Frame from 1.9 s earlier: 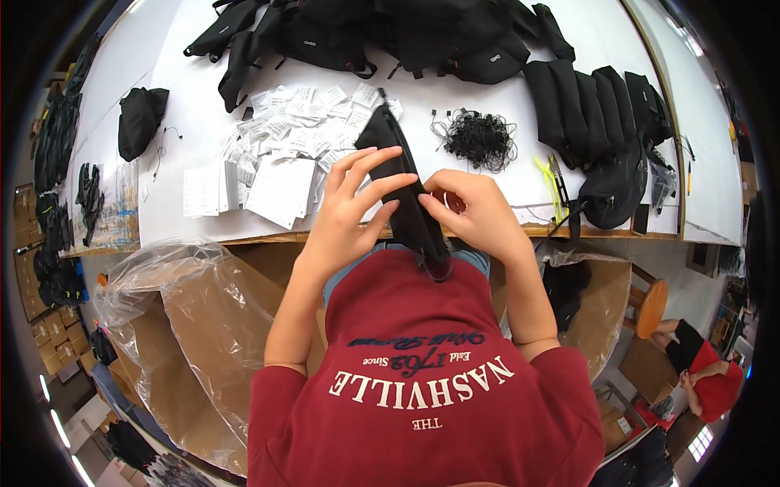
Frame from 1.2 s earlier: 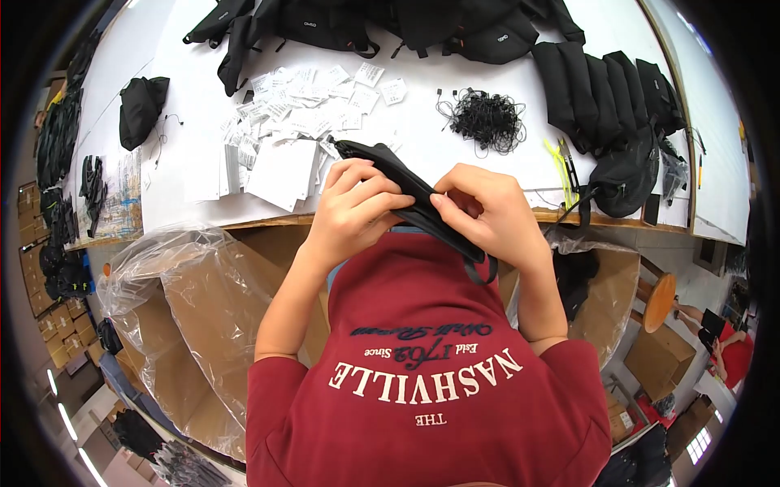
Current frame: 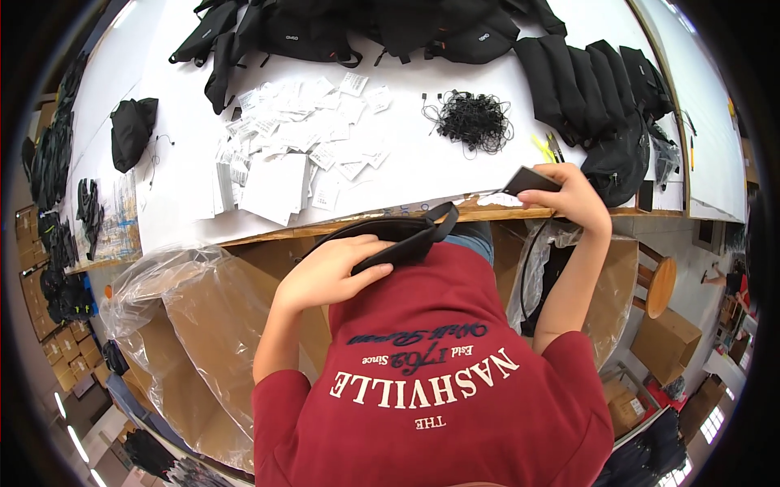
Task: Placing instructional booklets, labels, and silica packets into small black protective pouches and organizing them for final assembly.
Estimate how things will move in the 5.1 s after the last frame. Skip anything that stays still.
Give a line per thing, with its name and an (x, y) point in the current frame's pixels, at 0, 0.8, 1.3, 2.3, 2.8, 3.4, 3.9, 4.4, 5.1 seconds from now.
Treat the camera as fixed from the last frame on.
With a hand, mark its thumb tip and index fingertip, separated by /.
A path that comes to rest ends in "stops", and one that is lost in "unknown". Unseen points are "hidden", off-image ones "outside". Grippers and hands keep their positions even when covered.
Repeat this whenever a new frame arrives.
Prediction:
black zippered pouch: (384, 240) (427, 240) (410, 222) (423, 221) (416, 209) (375, 142) (364, 136) (404, 178) (355, 161)
black and white hang tag booklet: (530, 184) (521, 159) (535, 142) hidden hidden hidden hidden hidden hidden
left hand: (383, 271)/(389, 256) (425, 265)/(414, 254) (381, 238)/(377, 225) (404, 235)/(404, 222) (372, 143)/(368, 131) (352, 168)/(347, 130) (366, 140)/(367, 124) (400, 184)/(398, 156) (350, 155)/(366, 149)
right hand: (525, 195)/(530, 190) (534, 137)/(515, 155) (546, 138)/(532, 149) (438, 227)/(457, 223) (449, 235)/(468, 227) (421, 190)/(432, 173) (447, 157)/(435, 176) (464, 117)/(467, 103) (417, 217)/(411, 209)

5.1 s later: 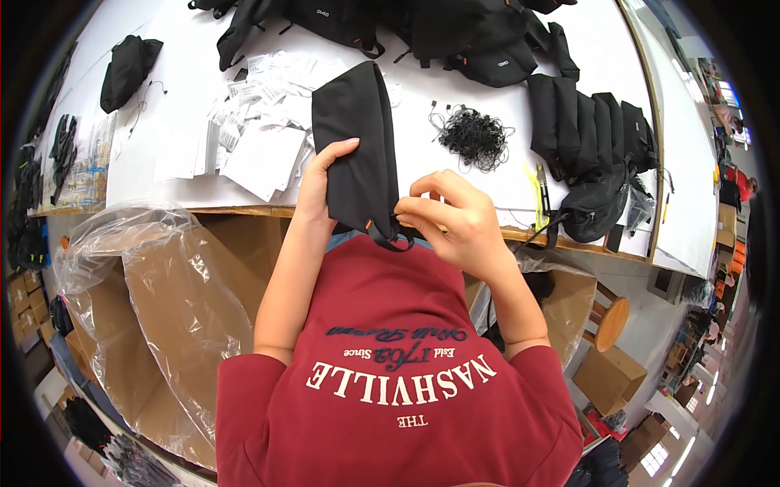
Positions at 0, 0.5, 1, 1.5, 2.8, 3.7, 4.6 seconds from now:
black zippered pouch: (358, 149) (348, 145) (380, 176) (407, 201) (403, 252) (402, 284) (403, 284)
thread snips with yellow cord: (544, 189) (544, 189) (541, 186) (539, 185) (512, 199) (437, 251) (439, 253)
left hand: (352, 142)/(368, 140) (350, 157)/(347, 138) (373, 200)/(366, 177) (388, 207)/(388, 180) (390, 248)/(406, 219) (388, 282)/(397, 262) (393, 283)/(404, 264)
right hand: (411, 217)/(408, 208) (421, 224)/(420, 214) (544, 145)/(548, 135) (538, 197)/(547, 197) (530, 194)/(482, 205) (444, 269)/(432, 235) (441, 270)/(435, 241)

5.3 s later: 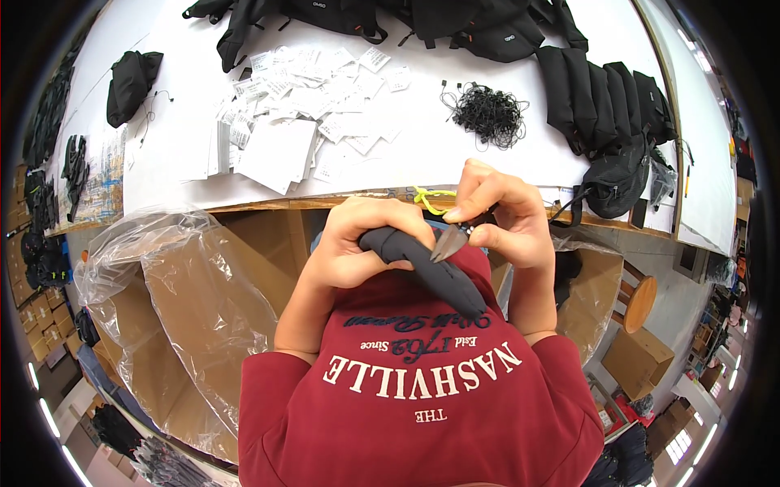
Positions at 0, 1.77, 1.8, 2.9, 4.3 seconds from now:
black zippered pouch: (424, 265) (428, 258) (428, 257) (427, 257) (429, 248)
thread snips with yellow cord: (459, 234) (464, 226) (464, 225) (461, 224) (468, 215)
right hand: (461, 249)/(451, 220) (469, 239)/(458, 212) (467, 239)/(456, 211) (460, 237)/(453, 214) (468, 224)/(459, 201)

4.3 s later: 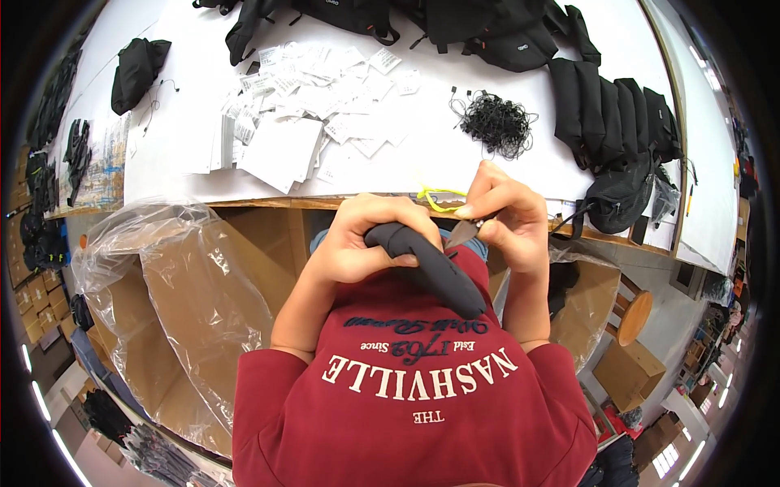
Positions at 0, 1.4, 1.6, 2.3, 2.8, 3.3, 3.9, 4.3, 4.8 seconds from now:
black zippered pouch: (429, 265) (397, 191) (409, 185) (448, 217) (690, 111) (650, 116) stops
thread snips with yellow cord: (469, 229) (453, 145) stops
black tag string: hidden hidden hidden hidden hidden hidden hidden (524, 146) (558, 166)
left hand: (416, 267)/(429, 245) (356, 186)/(338, 166) (369, 180)/(357, 153) (353, 209)/(357, 176) (258, 152)/(223, 136) (265, 148)/(233, 132) (317, 161)/(289, 127) (311, 162)/(267, 130) (307, 158)/(259, 127)
right hand: (469, 239)/(461, 215) (476, 177)/(460, 158) (480, 190)/(468, 155) (478, 229)/(474, 196) (667, 130)/(688, 125) (611, 120)/(617, 110) (505, 160)/(515, 158) (525, 145)/(532, 148) (575, 160)/(572, 159)

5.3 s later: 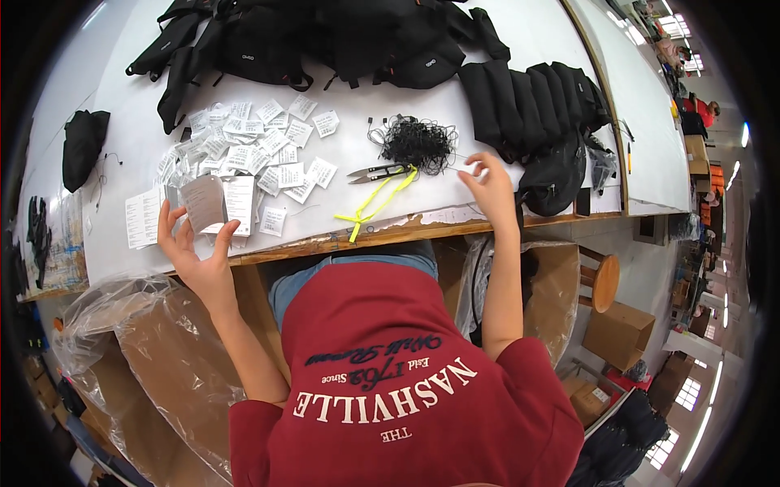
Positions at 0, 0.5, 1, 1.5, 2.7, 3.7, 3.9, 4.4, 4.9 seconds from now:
black and white hang tag booklet: (204, 203) (312, 224) (339, 239) (342, 242) (372, 228) hidden hidden hidden hidden
black tag string: (462, 169) (456, 160) (360, 224) (365, 224) (387, 215) (333, 253) (338, 250) (353, 241) (356, 233)
black zippered pouch: hidden hidden hidden (263, 56) (256, 68) (313, 175) stops
left hand: (235, 218)/(172, 200) (315, 230)/(297, 213) (344, 235)/(339, 223) (351, 237)/(351, 229) (285, 108)/(273, 113) (320, 234)/(317, 226) (321, 232)/(321, 224) (327, 234)/(326, 230) (345, 234)/(345, 232)
right hand: (462, 174)/(473, 165) (456, 166)/(455, 170) (368, 230)/(373, 218) (370, 227)/(376, 219) (390, 213)/(388, 221) (344, 236)/(337, 226) (342, 238)/(338, 229) (368, 225)/(364, 215) (367, 223)/(365, 209)

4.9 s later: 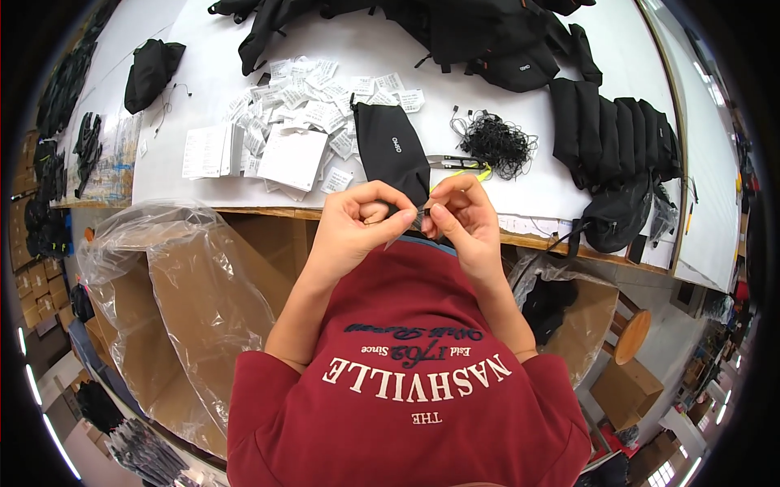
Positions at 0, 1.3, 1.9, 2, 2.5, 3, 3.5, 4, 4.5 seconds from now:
black and white hang tag booklet: hidden (451, 265) hidden hidden hidden (481, 228) (498, 158) (507, 159) hidden
black tag string: (419, 215) hidden hidden hidden hidden hidden (488, 223) (477, 206) hidden
black zippered pouch: (392, 151) (425, 191) (409, 216) (408, 217) (397, 253) (366, 238) (402, 271) (391, 260) (433, 261)
left hand: (409, 213)/(409, 211) (410, 219)/(421, 191) (383, 223)/(396, 215) (382, 224)/(397, 215) (358, 285)/(358, 265) (355, 240)/(365, 226) (384, 295)/(382, 280) (364, 277)/(361, 254) (398, 259)/(409, 248)
right hand: (434, 208)/(434, 194) (446, 197)/(448, 188) (440, 224)/(443, 211) (438, 226)/(440, 213) (424, 246)/(408, 227) (497, 254)/(478, 215) (494, 162)/(482, 163) (513, 156)/(496, 173) (426, 240)/(445, 240)

